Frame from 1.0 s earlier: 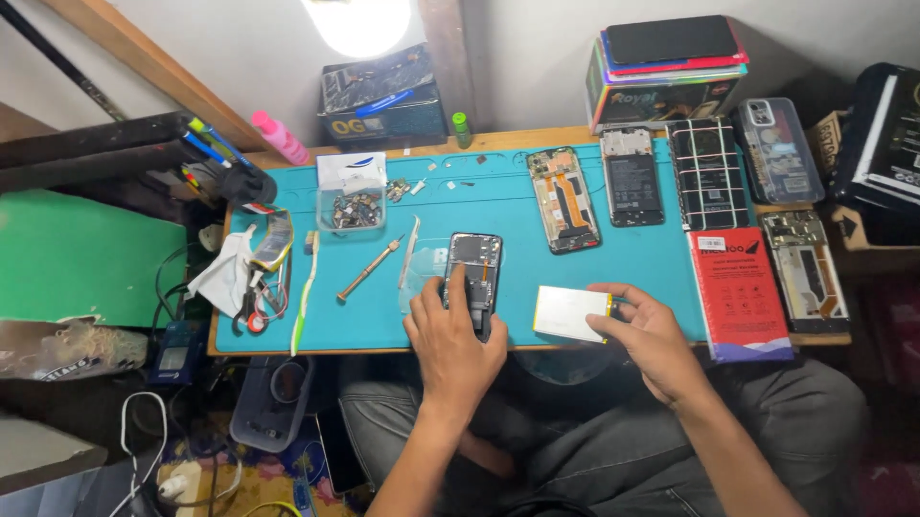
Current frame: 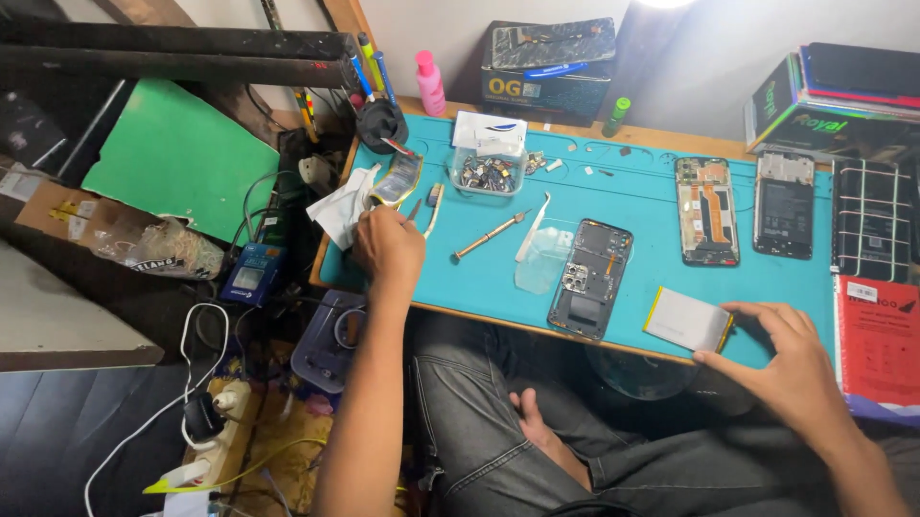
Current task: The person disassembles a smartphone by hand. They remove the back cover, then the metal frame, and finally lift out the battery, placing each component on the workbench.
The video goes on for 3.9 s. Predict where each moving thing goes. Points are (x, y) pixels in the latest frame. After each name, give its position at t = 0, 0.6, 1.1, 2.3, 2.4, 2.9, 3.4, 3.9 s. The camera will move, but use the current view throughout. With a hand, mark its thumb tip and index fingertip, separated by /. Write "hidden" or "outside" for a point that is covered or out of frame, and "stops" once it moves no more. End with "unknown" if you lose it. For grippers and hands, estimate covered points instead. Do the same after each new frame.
silver phone battery with yellow edges: (687, 320) (687, 327) (702, 329) (700, 329) (703, 326) (702, 324) (712, 324) (724, 332)
thin dark metal blade tool: (414, 211) (470, 210) (660, 337) (719, 360) (711, 350) (684, 325) (681, 325) (687, 346)
left hand: (404, 228)/(408, 226) (475, 224)/(468, 216) (652, 356)/(651, 345) (699, 371)/(710, 364) (697, 369)/(709, 362) (672, 344)/(684, 337) (666, 343)/(677, 331) (676, 360)/(683, 354)
right hand: (703, 362)/(723, 310) (696, 356)/(726, 318) (706, 364)/(739, 321) (709, 371)/(739, 320) (708, 367)/(740, 321) (711, 363)/(741, 323) (705, 354)/(728, 303) (715, 364)/(721, 307)

